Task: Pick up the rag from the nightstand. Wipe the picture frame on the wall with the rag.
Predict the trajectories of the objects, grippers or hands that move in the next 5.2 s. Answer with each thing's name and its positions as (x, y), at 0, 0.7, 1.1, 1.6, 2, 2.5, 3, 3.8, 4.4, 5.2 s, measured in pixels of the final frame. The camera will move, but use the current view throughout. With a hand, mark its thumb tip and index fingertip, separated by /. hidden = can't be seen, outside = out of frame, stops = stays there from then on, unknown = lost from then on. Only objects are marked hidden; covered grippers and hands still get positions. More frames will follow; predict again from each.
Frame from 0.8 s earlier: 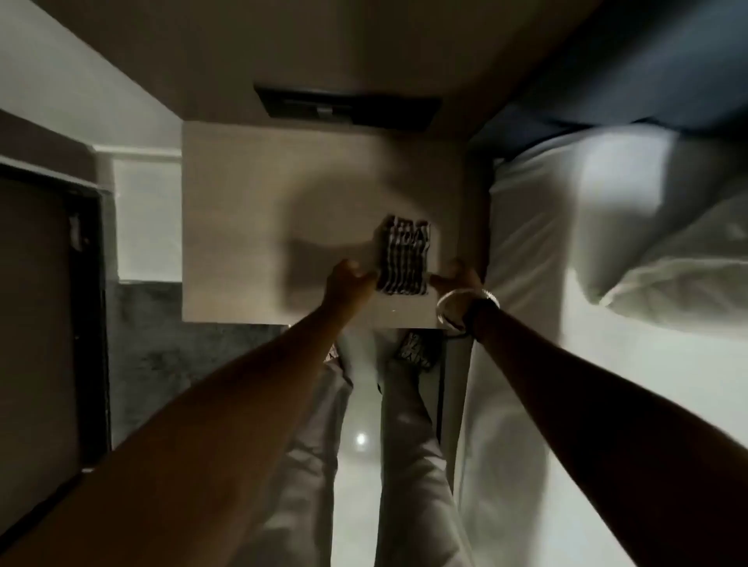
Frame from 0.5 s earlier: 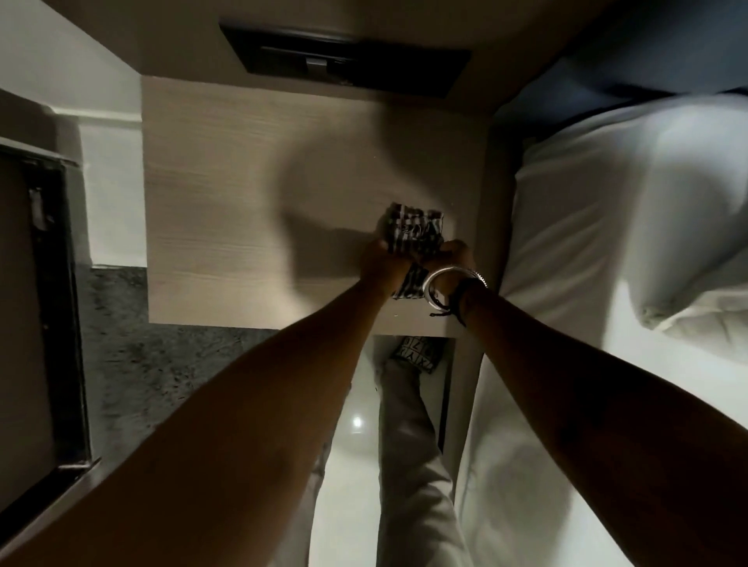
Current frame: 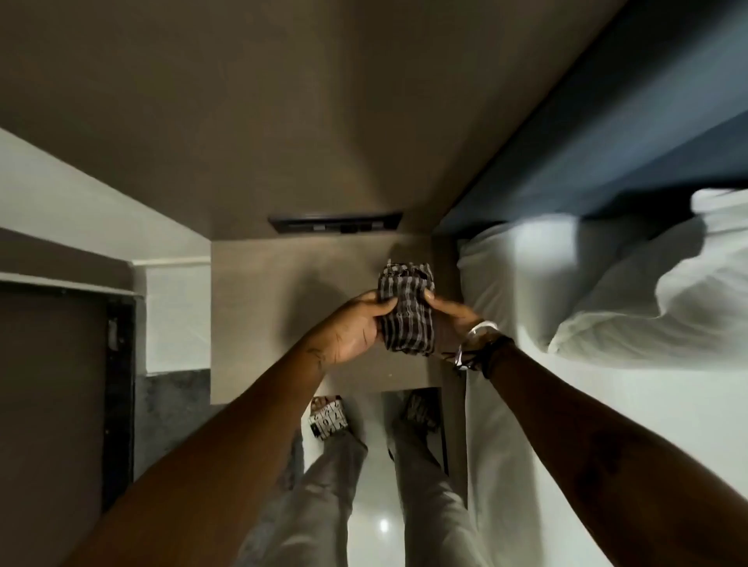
dark checkered rag: (406, 307) outside hidden hidden hidden hidden hidden hidden hidden hidden
left hand: (398, 305)/(407, 297) outside unknown
right hand: (418, 298)/(396, 302) outside unknown

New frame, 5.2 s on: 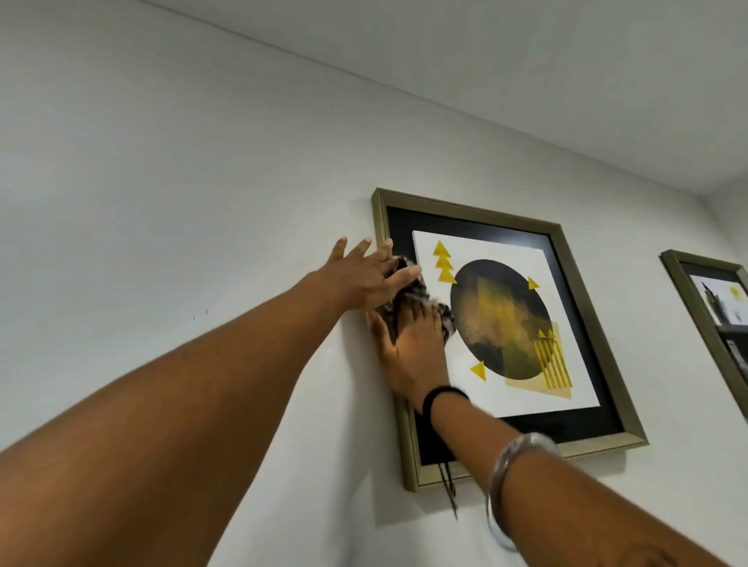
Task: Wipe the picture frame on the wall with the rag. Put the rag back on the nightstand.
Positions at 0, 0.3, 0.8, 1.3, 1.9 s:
dark checkered rag: (414, 302) (415, 308) (432, 412) hidden hidden
left hand: (413, 272)/(400, 255) (417, 267)/(406, 249) (381, 332)/(378, 315) outside unknown
right hand: (373, 312)/(396, 284) (371, 326)/(394, 305) (417, 419)/(414, 441) outside unknown

